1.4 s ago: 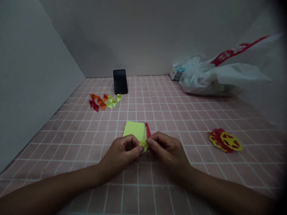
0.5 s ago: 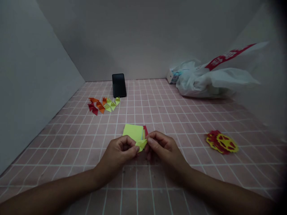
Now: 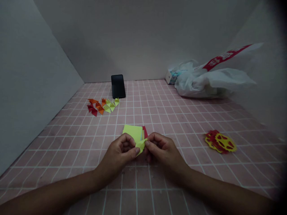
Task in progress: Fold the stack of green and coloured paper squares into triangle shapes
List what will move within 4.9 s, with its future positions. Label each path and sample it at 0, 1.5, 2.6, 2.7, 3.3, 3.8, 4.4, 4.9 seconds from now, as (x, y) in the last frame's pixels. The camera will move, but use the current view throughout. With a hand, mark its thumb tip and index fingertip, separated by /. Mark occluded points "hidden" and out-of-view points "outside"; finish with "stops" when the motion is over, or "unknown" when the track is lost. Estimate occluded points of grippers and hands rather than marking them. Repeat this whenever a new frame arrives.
yellow-green folded origami paper: (140, 146) (136, 153) (139, 148) (138, 148) (140, 145) (140, 148) (140, 146) (141, 145)
left hand: (141, 148)/(135, 148) (140, 146)/(135, 149) (142, 153)/(139, 140) (142, 151)/(138, 140) (141, 148)/(138, 146) (139, 145)/(136, 150) stops
right hand: (144, 142)/(147, 148) (141, 146)/(142, 152) (142, 144)/(145, 150) (142, 146)/(144, 152) (144, 143)/(147, 150) (142, 146)/(146, 153) (143, 143)/(148, 151) (144, 140)/(149, 149)

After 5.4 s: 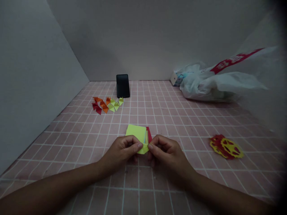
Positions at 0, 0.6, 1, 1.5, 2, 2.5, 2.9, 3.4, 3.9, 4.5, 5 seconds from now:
yellow-green folded origami paper: (144, 149) (143, 144) (144, 146) (140, 155) (139, 157) (139, 157) (139, 158) (139, 157) (139, 157) (139, 159) (139, 164)
left hand: (144, 144)/(139, 151) (141, 141)/(138, 149) (144, 145)/(139, 150) (145, 145)/(142, 153) (143, 144)/(140, 153) (145, 146)/(141, 153) (145, 146)/(142, 153) (145, 147)/(141, 153) (145, 145)/(141, 152) (146, 149)/(141, 154) (147, 153)/(143, 157)
right hand: (147, 144)/(152, 152) (145, 145)/(148, 151) (146, 146)/(152, 152) (143, 149)/(148, 156) (143, 150)/(147, 158) (142, 150)/(147, 159) (142, 150)/(147, 160) (143, 149)/(147, 157) (144, 148)/(146, 156) (144, 150)/(149, 159) (144, 148)/(148, 157)

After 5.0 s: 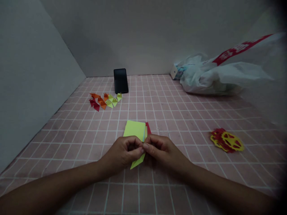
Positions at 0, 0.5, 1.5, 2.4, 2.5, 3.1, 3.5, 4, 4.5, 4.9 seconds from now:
yellow-green folded origami paper: (138, 159) (144, 146) (143, 145) (141, 141) (142, 141) (139, 142) (139, 139) (142, 150) (142, 152) (141, 153)
left hand: (146, 149)/(142, 153) (147, 149)/(140, 154) (144, 144)/(139, 152) (143, 140)/(137, 147) (142, 138)/(136, 147) (142, 135)/(135, 143) (139, 133)/(136, 139) (144, 140)/(141, 147) (143, 141)/(140, 149) (143, 143)/(141, 150)
right hand: (142, 144)/(147, 153) (148, 140)/(152, 150) (144, 142)/(148, 152) (142, 142)/(146, 153) (142, 142)/(146, 153) (140, 144)/(146, 156) (141, 143)/(142, 152) (143, 139)/(146, 147) (142, 141)/(147, 148) (142, 142)/(146, 149)

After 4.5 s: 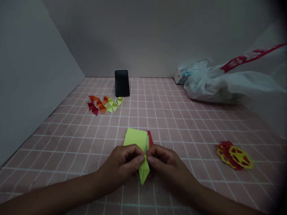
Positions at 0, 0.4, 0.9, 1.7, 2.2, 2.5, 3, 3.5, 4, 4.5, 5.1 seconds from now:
yellow-green folded origami paper: (144, 170) (143, 171) (144, 174) (144, 165) (144, 160) (143, 159) (147, 157) (146, 151) (146, 155) (143, 166) (146, 161)
left hand: (146, 157)/(142, 166) (146, 159)/(143, 166) (148, 162)/(144, 166) (149, 167)/(147, 157) (149, 164)/(142, 170) (146, 165)/(137, 172) (147, 157)/(138, 162) (139, 147)/(137, 157) (140, 154)/(140, 159) (148, 160)/(141, 164) (147, 158)/(142, 162)
right hand: (145, 157)/(149, 165) (145, 158)/(148, 165) (144, 159)/(150, 166) (147, 157)/(151, 163) (149, 156)/(150, 169) (146, 159)/(150, 167) (149, 155)/(151, 167) (152, 149)/(153, 161) (155, 147)/(151, 162) (143, 163)/(148, 170) (148, 154)/(151, 165)

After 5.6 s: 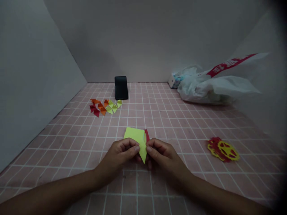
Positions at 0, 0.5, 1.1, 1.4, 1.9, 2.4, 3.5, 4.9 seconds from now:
yellow-green folded origami paper: (143, 152) (144, 150) (142, 154) (142, 155) (141, 157) (140, 160) (143, 151) (142, 151)
left hand: (142, 147)/(141, 153) (142, 149)/(142, 149) (144, 153)/(139, 154) (143, 150)/(138, 155) (143, 151)/(138, 156) (142, 150)/(138, 155) (143, 152)/(137, 156) (141, 148)/(140, 157)
right hand: (144, 146)/(147, 155) (145, 144)/(147, 152) (143, 147)/(145, 158) (141, 151)/(144, 157) (141, 152)/(145, 160) (140, 155)/(146, 163) (144, 147)/(148, 152) (142, 153)/(147, 151)

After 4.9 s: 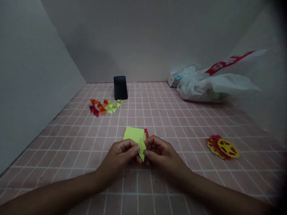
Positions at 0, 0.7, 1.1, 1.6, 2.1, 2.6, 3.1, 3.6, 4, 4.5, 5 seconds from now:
yellow-green folded origami paper: (142, 150) (142, 152) (142, 155) (142, 156) (143, 156) (143, 156) (141, 159) (144, 154) (142, 153) (141, 154) (140, 154)
left hand: (141, 147)/(140, 156) (142, 148)/(139, 156) (141, 146)/(140, 154) (142, 147)/(140, 155) (143, 148)/(141, 155) (145, 152)/(138, 156) (140, 145)/(136, 157) (143, 149)/(141, 152) (137, 153)/(137, 157) (136, 158)/(141, 163) (135, 156)/(143, 159)
right hand: (142, 152)/(147, 150) (142, 153)/(146, 156) (142, 152)/(148, 158) (141, 152)/(148, 159) (143, 150)/(149, 158) (142, 151)/(147, 159) (140, 155)/(147, 163) (143, 148)/(146, 150) (140, 162)/(142, 153) (147, 159)/(144, 156) (146, 158)/(142, 152)

